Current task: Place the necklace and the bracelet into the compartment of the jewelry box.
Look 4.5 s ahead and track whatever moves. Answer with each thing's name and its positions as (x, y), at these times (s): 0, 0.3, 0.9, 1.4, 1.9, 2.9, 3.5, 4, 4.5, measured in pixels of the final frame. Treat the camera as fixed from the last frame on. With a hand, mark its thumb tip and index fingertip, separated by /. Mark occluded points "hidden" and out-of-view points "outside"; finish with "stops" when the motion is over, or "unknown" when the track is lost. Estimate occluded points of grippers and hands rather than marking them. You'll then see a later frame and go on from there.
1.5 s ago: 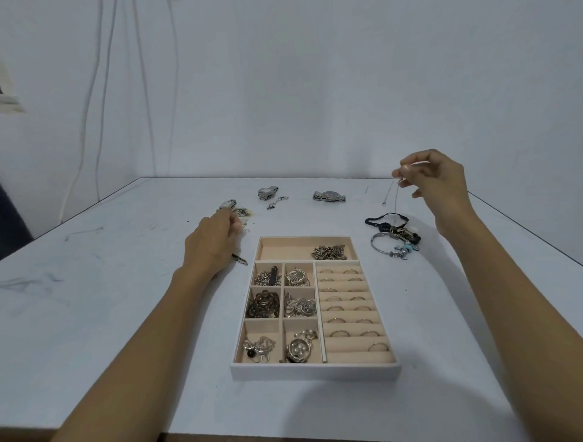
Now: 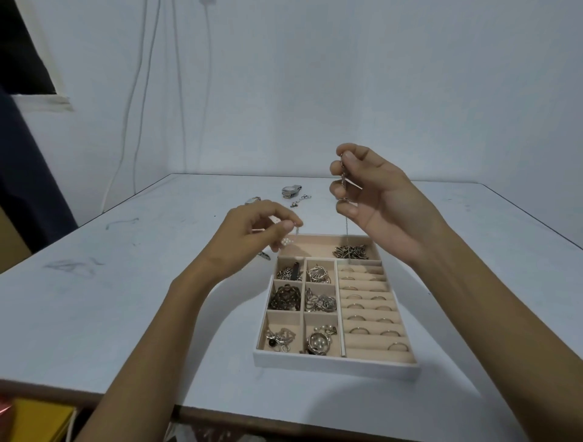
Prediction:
thin silver chain necklace: (344, 193) (348, 193) (348, 195) (345, 194) (332, 204) (274, 280) (281, 322) (289, 298) (280, 322)
silver rhinestone bracelet: (287, 239) (289, 294) (284, 330) (283, 332) stops
left hand: (290, 224)/(297, 224) (297, 285)/(306, 277) (291, 321)/(298, 310) (290, 324)/(297, 313) (263, 255)/(265, 247) (262, 271)/(266, 259) (264, 265)/(263, 243) stops
right hand: (340, 161)/(336, 155) (342, 163)/(339, 158) (341, 165)/(339, 160) (338, 169)/(335, 164) (326, 177)/(322, 173) (256, 260)/(241, 254) (279, 311)/(272, 308) (290, 273)/(283, 273) (277, 303)/(269, 299)

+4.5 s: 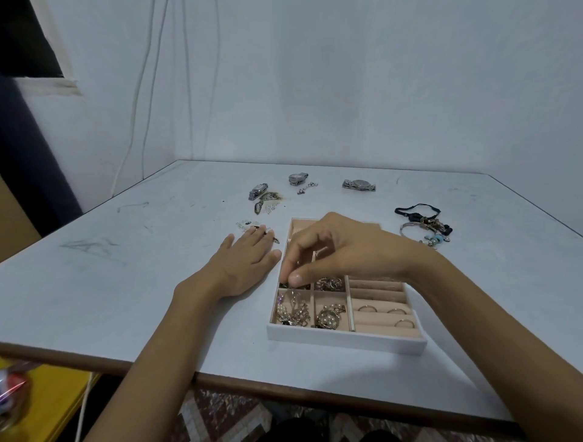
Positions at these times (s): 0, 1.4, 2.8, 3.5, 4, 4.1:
thin silver chain necklace: (291, 301) (290, 313) stops
pearl bracelet with black charm: hidden hidden (286, 168) (259, 178) (266, 188) (265, 183)
gold chain bracelet: (439, 225) hidden (435, 222) (447, 172) (457, 135) (442, 137)
left hand: (275, 251)/(273, 229) (277, 202)/(287, 197) (279, 165)/(286, 164) (261, 171)/(267, 171) (269, 175)/(273, 174) (268, 172)/(272, 169)
right hand: (290, 280)/(282, 277) (400, 206)/(391, 203) (445, 218)/(440, 211) (463, 153)/(461, 155) (453, 129)/(455, 133) (439, 132)/(439, 136)

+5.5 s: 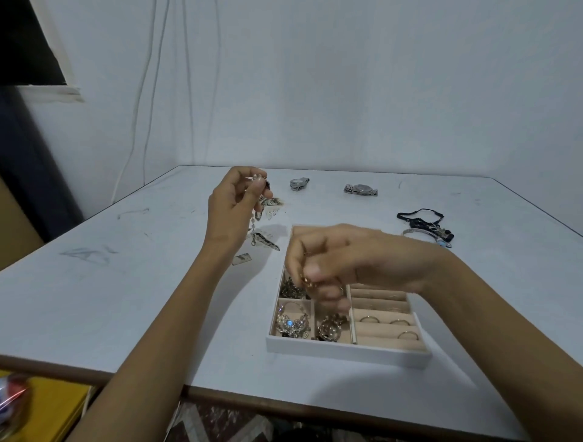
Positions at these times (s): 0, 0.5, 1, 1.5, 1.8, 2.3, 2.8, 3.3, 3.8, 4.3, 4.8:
pearl bracelet with black charm: (258, 195) (256, 195) (255, 195) (256, 196) (262, 196) (290, 205) (296, 215) (305, 230) (303, 256) (302, 259) (299, 262)
gold chain bracelet: (314, 288) (327, 300) (333, 320) (331, 327) stops
left hand: (260, 177)/(264, 177) (259, 178)/(263, 177) (259, 178)/(263, 177) (260, 176)/(264, 174) (268, 176)/(268, 172) (300, 181)/(299, 175) (306, 189)/(305, 184) (308, 215)/(307, 211) (307, 248)/(309, 246) (301, 255)/(305, 248) (284, 232)/(284, 232)
right hand: (302, 279)/(299, 285) (327, 288)/(320, 295) (334, 306)/(331, 309) (327, 271)/(318, 268) (414, 267)/(398, 245) (406, 289)/(392, 250) (397, 274)/(390, 250) stops

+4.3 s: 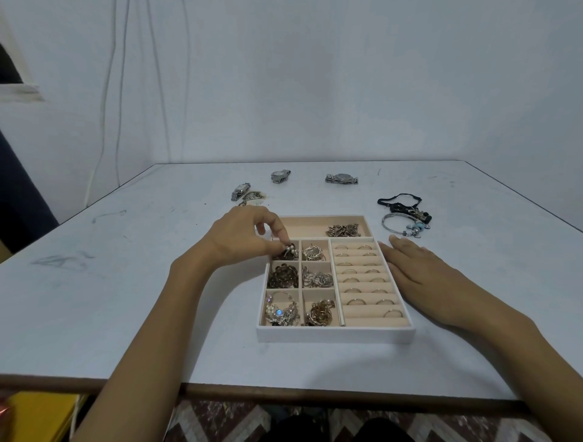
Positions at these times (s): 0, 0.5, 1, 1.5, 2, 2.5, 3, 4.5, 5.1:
heart charm chain bracelet: hidden hidden hidden (418, 217) (422, 198) (428, 188) (442, 196) (361, 196) (326, 222)
black bead bracelet with gold charm: (411, 212) (411, 212) (411, 212) (411, 212) (411, 212) (411, 212) (423, 214) (276, 200) (291, 210)
left hand: (286, 245)/(291, 239) (268, 224)/(268, 224) (257, 227)/(255, 215) (257, 227)/(255, 214) (259, 227)/(257, 217) (283, 204)/(289, 194) (392, 192)/(409, 186) (275, 174)/(286, 177) (290, 182)/(305, 185)
right hand: (384, 260)/(371, 236) (383, 261)/(371, 237) (381, 260)/(368, 239) (409, 221)/(418, 219) (426, 183)/(421, 193) (429, 169)/(423, 177) (427, 185)/(432, 192) (346, 184)/(344, 186) (316, 220)/(311, 221)

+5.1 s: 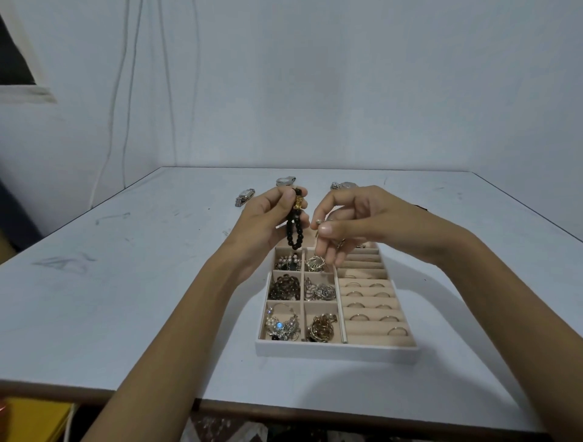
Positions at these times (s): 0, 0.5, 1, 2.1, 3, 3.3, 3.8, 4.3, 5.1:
heart charm chain bracelet: (330, 233) (338, 224) (363, 198) (369, 200) (358, 211) (330, 229) (315, 310) (320, 318) (325, 331)
black bead bracelet with gold charm: (295, 221) (312, 241) (317, 270) (322, 290) stops
left hand: (294, 191)/(309, 194) (317, 210)/(331, 214) (325, 240)/(330, 247) (322, 289)/(326, 280) (317, 230)/(313, 234) (271, 233)/(271, 219) (270, 235)/(273, 225) stops
right hand: (320, 231)/(315, 232) (337, 214)/(330, 214) (357, 176)/(354, 176) (360, 177)/(357, 176) (342, 191)/(338, 193) (319, 215)/(318, 218) (314, 302)/(310, 301) (317, 316)/(313, 306) (320, 323)/(315, 323)

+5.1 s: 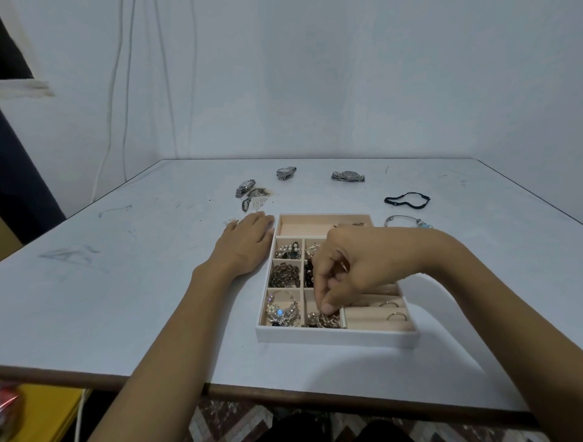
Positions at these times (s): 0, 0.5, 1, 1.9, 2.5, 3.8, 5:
black cord bracelet: (407, 200) (407, 200) (407, 200) (434, 176) (447, 170) (282, 277) (276, 305)
silver bangle with blue charms: (406, 222) (406, 222) (406, 222) (406, 222) (421, 232) (276, 199) (277, 205)
left hand: (269, 226)/(272, 216) (269, 226)/(273, 215) (270, 226)/(273, 215) (307, 195)/(315, 186) (383, 212)/(390, 215) (263, 191)/(267, 188) (263, 196)/(267, 193)
right hand: (319, 310)/(315, 310) (319, 263)/(310, 264) (433, 206)/(419, 199) (442, 170)/(443, 170) (453, 161)/(453, 165) (277, 266)/(264, 255) (280, 306)/(265, 304)

